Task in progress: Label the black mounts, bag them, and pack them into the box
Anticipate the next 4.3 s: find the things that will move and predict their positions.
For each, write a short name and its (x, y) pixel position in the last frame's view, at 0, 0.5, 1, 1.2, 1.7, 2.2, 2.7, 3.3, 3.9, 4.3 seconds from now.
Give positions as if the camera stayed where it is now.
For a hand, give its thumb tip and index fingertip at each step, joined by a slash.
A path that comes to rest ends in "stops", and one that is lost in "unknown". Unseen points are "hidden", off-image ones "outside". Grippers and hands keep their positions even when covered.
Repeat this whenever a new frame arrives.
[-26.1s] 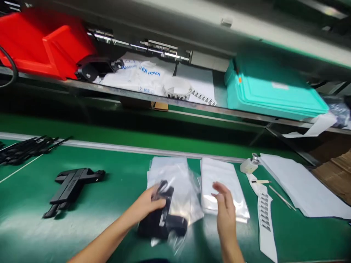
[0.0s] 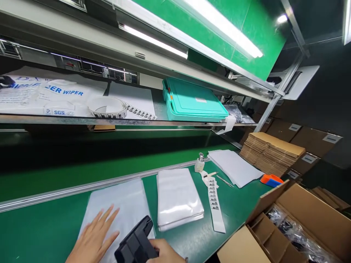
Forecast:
black clamp mount: hidden (126, 261) (118, 262) outside outside (120, 259) outside outside outside outside
left hand: (115, 233)/(119, 218) (127, 255)/(132, 241) outside/(103, 254) outside/(102, 252) outside/(98, 253) outside/(100, 253) outside outside/(86, 256) outside/(83, 262) outside

